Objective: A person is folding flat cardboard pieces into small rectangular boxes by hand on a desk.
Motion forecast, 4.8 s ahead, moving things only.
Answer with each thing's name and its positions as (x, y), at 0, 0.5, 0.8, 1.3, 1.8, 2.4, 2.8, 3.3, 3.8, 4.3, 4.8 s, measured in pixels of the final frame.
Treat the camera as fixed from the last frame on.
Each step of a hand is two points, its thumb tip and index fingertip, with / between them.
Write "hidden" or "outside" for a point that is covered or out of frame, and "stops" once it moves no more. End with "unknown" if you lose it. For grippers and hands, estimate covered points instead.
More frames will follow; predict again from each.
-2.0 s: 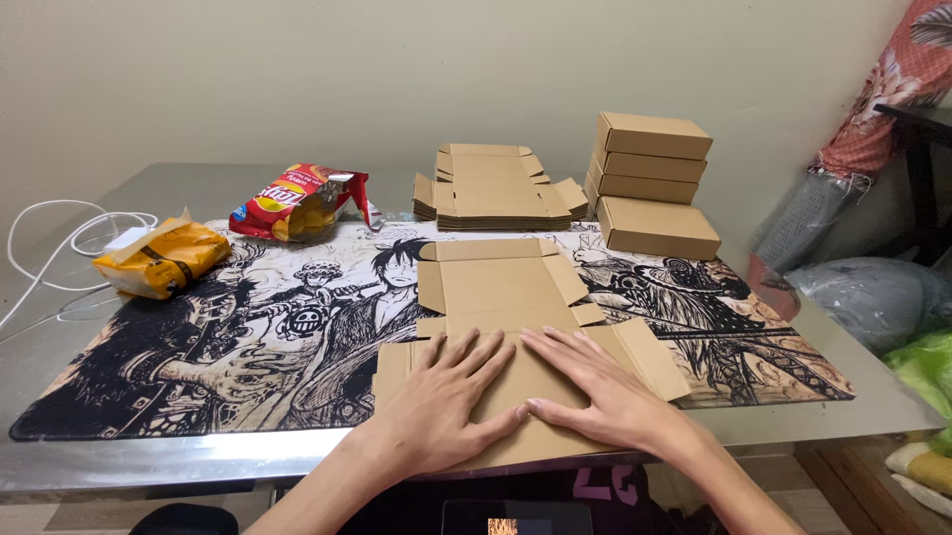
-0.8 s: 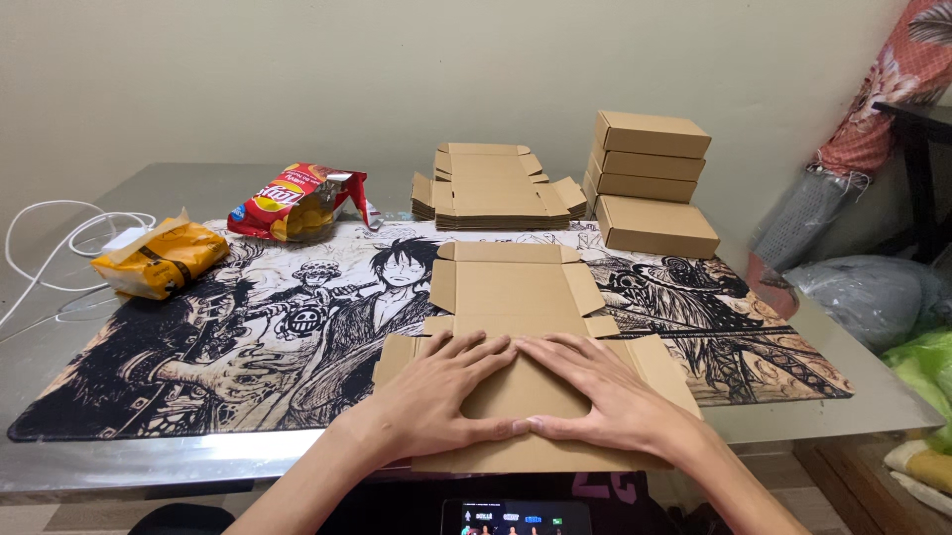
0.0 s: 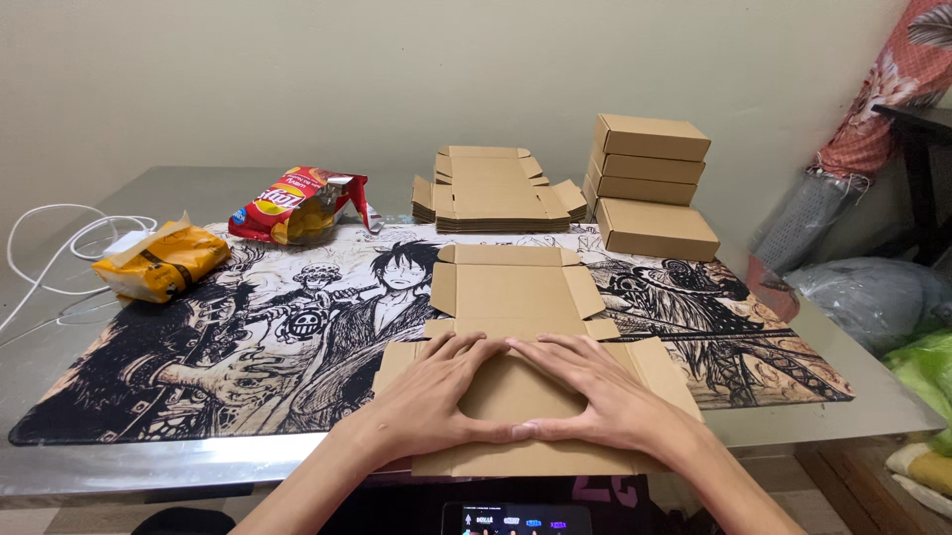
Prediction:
left hand: (527, 435)/(509, 345) (522, 430)/(511, 348) (520, 432)/(512, 352) (524, 432)/(519, 348) (533, 438)/(535, 357) (536, 429)/(523, 350) (535, 430)/(524, 353) (534, 430)/(524, 355) (526, 406)/(492, 338) (526, 408)/(490, 335) (517, 396)/(466, 331)
right hand: (527, 434)/(507, 344) (530, 427)/(515, 340) (564, 430)/(542, 336) (579, 440)/(545, 341) (562, 362)/(567, 326) (579, 355)/(576, 322) (578, 355)/(573, 323) (577, 356)/(572, 322) (581, 355)/(578, 320) stops

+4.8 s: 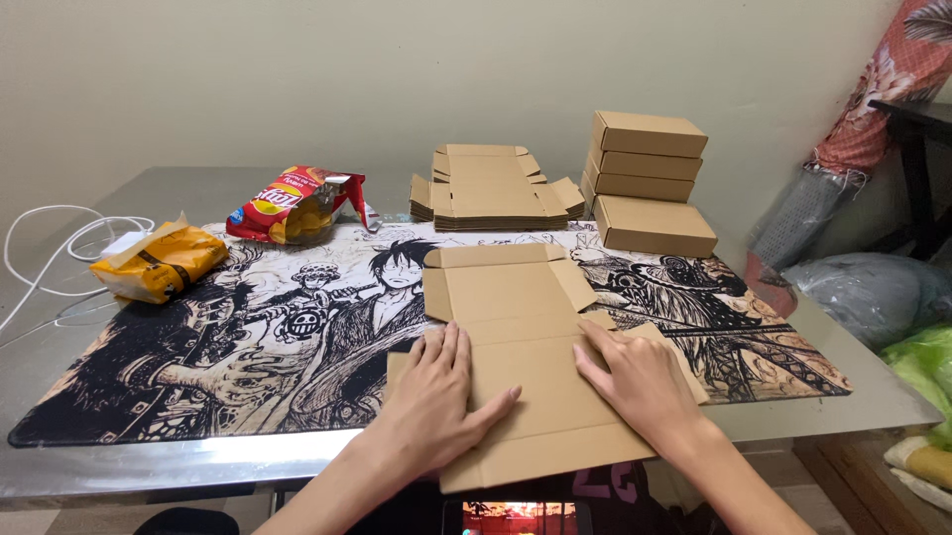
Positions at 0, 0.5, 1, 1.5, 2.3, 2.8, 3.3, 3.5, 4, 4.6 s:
flat brown cardboard box blank: (524, 345) (525, 353) (511, 331) (505, 327) stops
left hand: (516, 394)/(465, 329) (551, 439)/(487, 424) (533, 426)/(524, 363) (540, 432)/(520, 355) (540, 433)/(520, 355) (538, 423)/(504, 348) stops
right hand: (580, 354)/(581, 323) (583, 334)/(563, 309) (507, 295)/(505, 274) (499, 293)/(501, 291) (481, 300)/(477, 278) stops

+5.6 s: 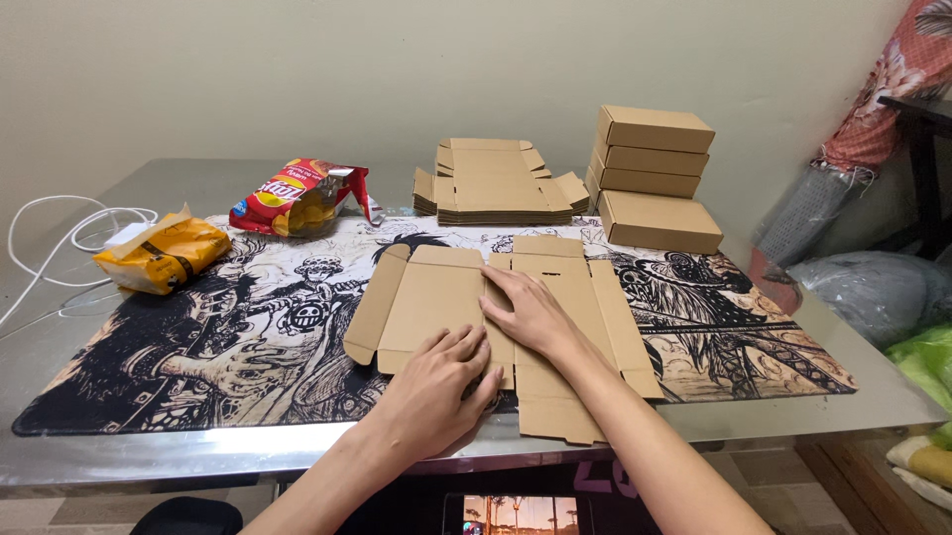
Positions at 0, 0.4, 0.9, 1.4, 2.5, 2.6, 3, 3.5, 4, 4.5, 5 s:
flat brown cardboard box blank: (507, 322) (506, 323) (508, 323) (507, 323) (508, 323) (510, 324) (529, 327) stops
left hand: (501, 376)/(490, 344) (498, 371)/(488, 358) (499, 371)/(486, 362) (498, 373)/(489, 369) (500, 371)/(485, 375) (500, 374)/(488, 375) (505, 374)/(493, 379) (504, 379)/(502, 367) stops
right hand: (482, 301)/(479, 265) (481, 302)/(478, 266) (481, 304)/(479, 267) (480, 302)/(478, 270) (482, 302)/(478, 271) (483, 305)/(478, 272) (501, 309)/(495, 275) (482, 287)/(490, 284) (483, 286)/(478, 269) (480, 290)/(474, 273) (473, 291)/(470, 276)

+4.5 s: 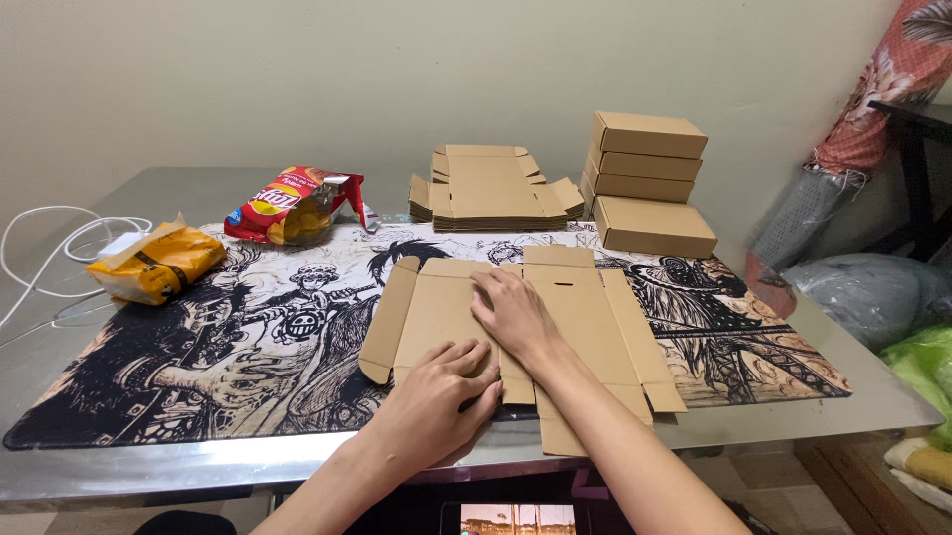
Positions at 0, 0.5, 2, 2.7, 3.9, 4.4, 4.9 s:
left hand: (500, 388)/(499, 367) (499, 389)/(499, 367) (468, 366)/(446, 322) (434, 332)/(418, 303) (435, 288)/(428, 275) (434, 297)/(425, 283) (440, 315)/(415, 288)
right hand: (475, 296)/(469, 279) (469, 297)/(466, 282) (452, 298)/(431, 276) (429, 293)/(419, 278) (477, 294)/(459, 279) (487, 285)/(474, 276) (488, 282)/(477, 274)

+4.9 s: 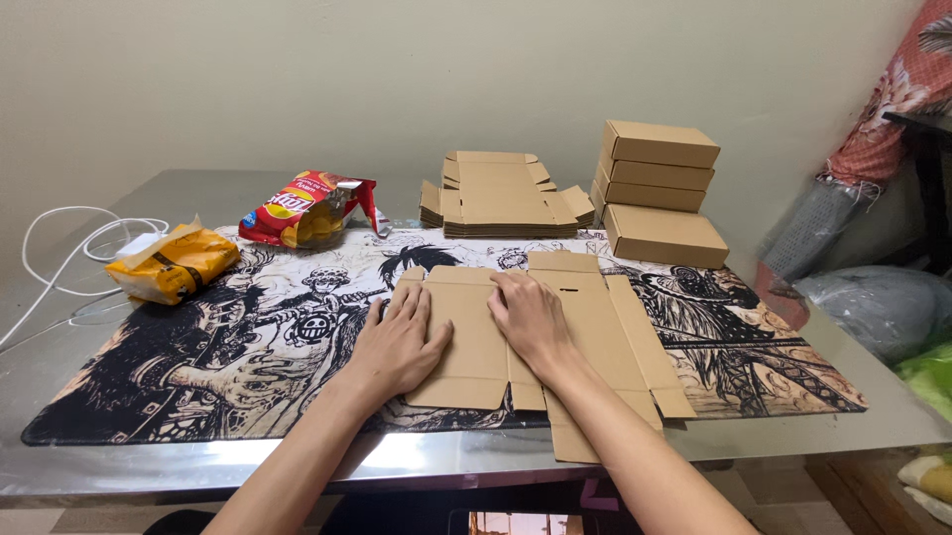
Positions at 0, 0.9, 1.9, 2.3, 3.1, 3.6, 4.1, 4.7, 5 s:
flat brown cardboard box blank: (533, 339) (529, 333) (529, 332) (520, 329) (517, 332) (516, 331) (524, 331) (541, 303) (623, 277)
left hand: (451, 322)/(427, 294) (487, 346)/(458, 302) (497, 354)/(472, 307) (555, 407)/(532, 336) (548, 447)/(539, 359) (341, 340)/(393, 323) (364, 342)/(410, 323) (387, 300)/(424, 285) (402, 264)/(402, 278)
right hand: (499, 290)/(488, 281) (493, 290)/(488, 284) (597, 380)/(599, 313) (592, 375)/(592, 315) (632, 367)/(619, 323) (659, 348)/(630, 333) (665, 342)/(634, 327) (671, 344)/(654, 307) (680, 340)/(675, 313)

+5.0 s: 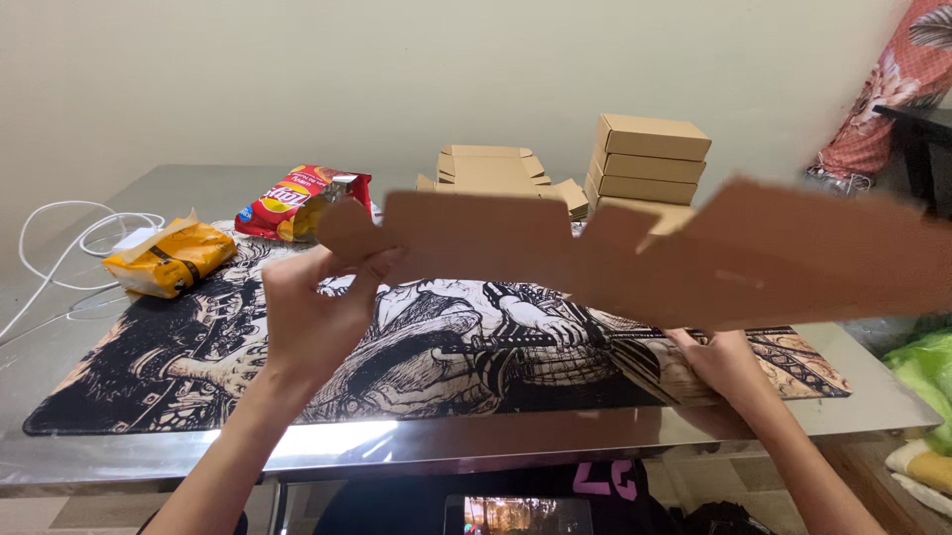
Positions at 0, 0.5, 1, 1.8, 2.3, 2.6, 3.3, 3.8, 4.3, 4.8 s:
flat brown cardboard box blank: (610, 260) (515, 257) (511, 309) (501, 296) stops
left hand: (396, 249)/(395, 262) (357, 208)/(359, 218) (437, 310)/(381, 263) (449, 350)/(456, 312) (517, 393)/(532, 351) (517, 398)/(529, 357) (519, 401)/(527, 357) (539, 393)/(527, 359) (542, 398)/(544, 364) (544, 402)/(548, 365)
right hand: (670, 327)/(665, 301) (693, 295)/(638, 312) (649, 322)/(648, 313) (643, 304)/(620, 317) (632, 313)/(621, 323) (630, 323)/(622, 320) (614, 325)/(609, 317) (600, 342)/(591, 329) (586, 352)/(579, 337) (577, 361)/(564, 339)

